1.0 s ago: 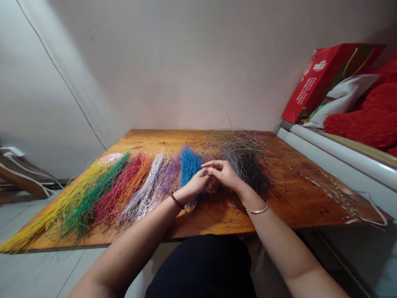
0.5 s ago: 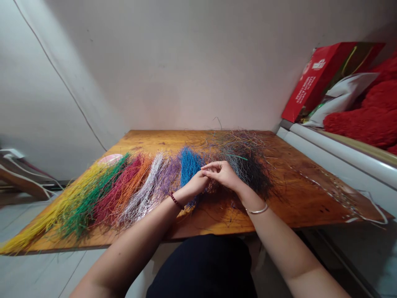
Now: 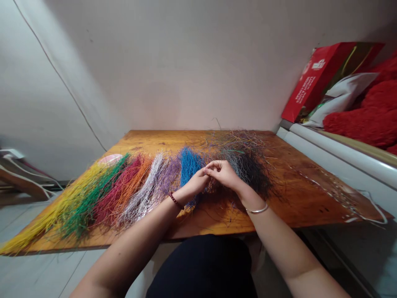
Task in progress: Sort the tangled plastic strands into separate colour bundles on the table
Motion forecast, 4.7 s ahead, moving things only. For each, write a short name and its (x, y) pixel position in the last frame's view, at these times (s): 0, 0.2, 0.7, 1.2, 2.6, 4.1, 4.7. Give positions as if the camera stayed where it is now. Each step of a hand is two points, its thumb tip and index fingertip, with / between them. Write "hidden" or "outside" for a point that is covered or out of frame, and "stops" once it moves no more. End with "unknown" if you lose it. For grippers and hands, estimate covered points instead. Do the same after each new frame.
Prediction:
small bunch of tangled plastic strands: (208, 170) (209, 168) (207, 169) (207, 170) (212, 163) stops
left hand: (217, 173)/(216, 174) (216, 170)/(214, 174) (217, 172)/(216, 175) (217, 172)/(215, 174) (213, 167)/(205, 173) stops
right hand: (204, 171)/(204, 172) (206, 166)/(207, 168) (205, 171)/(202, 170) (204, 171)/(204, 172) (223, 151)/(222, 154) (223, 150)/(217, 154) (221, 152)/(215, 157)

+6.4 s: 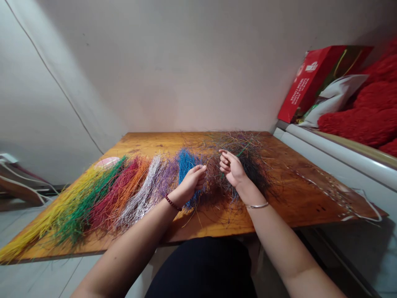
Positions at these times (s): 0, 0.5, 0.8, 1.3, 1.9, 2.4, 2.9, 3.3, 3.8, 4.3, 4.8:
small bunch of tangled plastic strands: (210, 164) (210, 164) (210, 164) (206, 162) (195, 159) (194, 160) (193, 160) (205, 162) (211, 165) (213, 169) (213, 170)
left hand: (210, 168)/(202, 173) (211, 169)/(204, 174) (211, 168)/(203, 173) (207, 165)/(200, 171) (196, 158)/(189, 168) (193, 157)/(191, 167) (193, 157)/(190, 167) (207, 163)/(201, 170) (212, 168)/(209, 171) (213, 170)/(212, 174) (214, 171)/(213, 178)
right hand: (222, 155)/(220, 152) (216, 156)/(213, 157) (216, 155)/(215, 156) (223, 151)/(221, 154) (231, 146)/(228, 151) (236, 144)/(233, 154) (236, 145)/(232, 155) (216, 156)/(212, 161) (216, 155)/(213, 160) (220, 152)/(217, 157) (226, 148)/(223, 153)

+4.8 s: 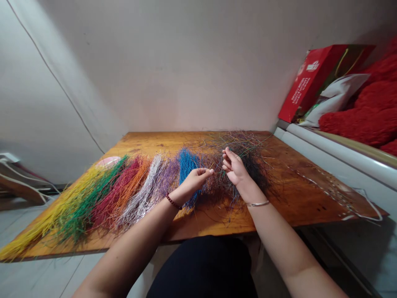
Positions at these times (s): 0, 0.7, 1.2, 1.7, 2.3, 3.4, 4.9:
small bunch of tangled plastic strands: (214, 170) (212, 166) (201, 158) (196, 159) (195, 158) (199, 161) (222, 167)
left hand: (215, 170)/(214, 177) (213, 168)/(210, 173) (200, 159)/(197, 164) (196, 158)/(192, 163) (195, 156)/(190, 167) (198, 159)/(198, 164) (230, 170)/(224, 170)
right hand: (227, 148)/(224, 153) (226, 148)/(223, 153) (226, 149)/(224, 153) (228, 149)/(225, 152) (227, 149)/(225, 153) (226, 150)/(224, 153) (227, 183)/(230, 176)

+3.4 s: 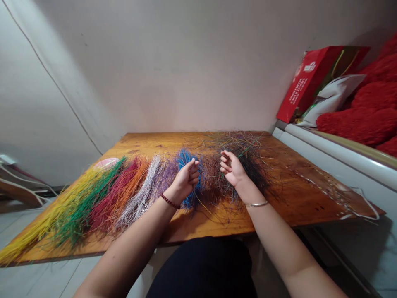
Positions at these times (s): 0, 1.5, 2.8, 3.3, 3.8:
small bunch of tangled plastic strands: (197, 161) (221, 168) (209, 167) (220, 171) (218, 175)
left hand: (197, 160)/(197, 165) (229, 171)/(223, 171) (211, 164)/(198, 162) (227, 173)/(224, 176) (219, 173)/(216, 174)
right hand: (225, 151)/(222, 154) (226, 184)/(229, 177) (226, 194)/(225, 181) (217, 193)/(219, 183) (214, 198)/(215, 185)

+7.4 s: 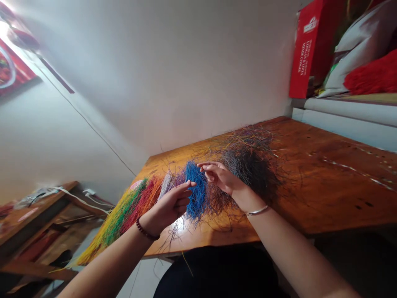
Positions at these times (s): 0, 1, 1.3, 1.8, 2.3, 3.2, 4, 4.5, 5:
small bunch of tangled plastic strands: (188, 189) (192, 172) (193, 174) (195, 171) (198, 173) (202, 173) (202, 173) (200, 173) (147, 174)
left hand: (190, 183)/(193, 186) (191, 167)/(190, 170) (192, 169)/(192, 172) (194, 167)/(202, 169) (203, 175)/(201, 179) (202, 174)/(204, 177) (204, 175)/(204, 179) (201, 174)/(201, 178) (154, 171)/(155, 176)

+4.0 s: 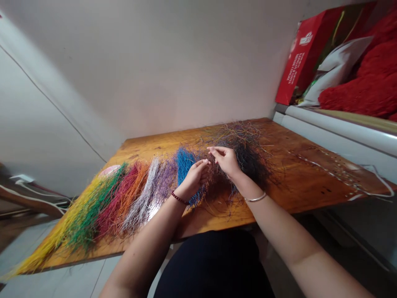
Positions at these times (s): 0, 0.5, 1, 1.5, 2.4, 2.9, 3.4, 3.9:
small bunch of tangled plastic strands: (208, 160) (205, 159) (152, 155) (104, 173) (201, 152) (198, 158) (200, 156) (204, 163)
left hand: (211, 161)/(209, 166) (208, 160)/(206, 165) (163, 152)/(161, 158) (136, 176)/(135, 184) (197, 145)/(204, 155) (201, 154)/(200, 162) (199, 154)/(205, 159) (210, 160)/(206, 171)
right hand: (211, 148)/(208, 149) (230, 137)/(227, 136) (226, 138)/(218, 142) (222, 142)/(217, 146) (212, 150)/(208, 151) (199, 155)/(198, 156) (207, 161)/(203, 151) (214, 166)/(201, 160)

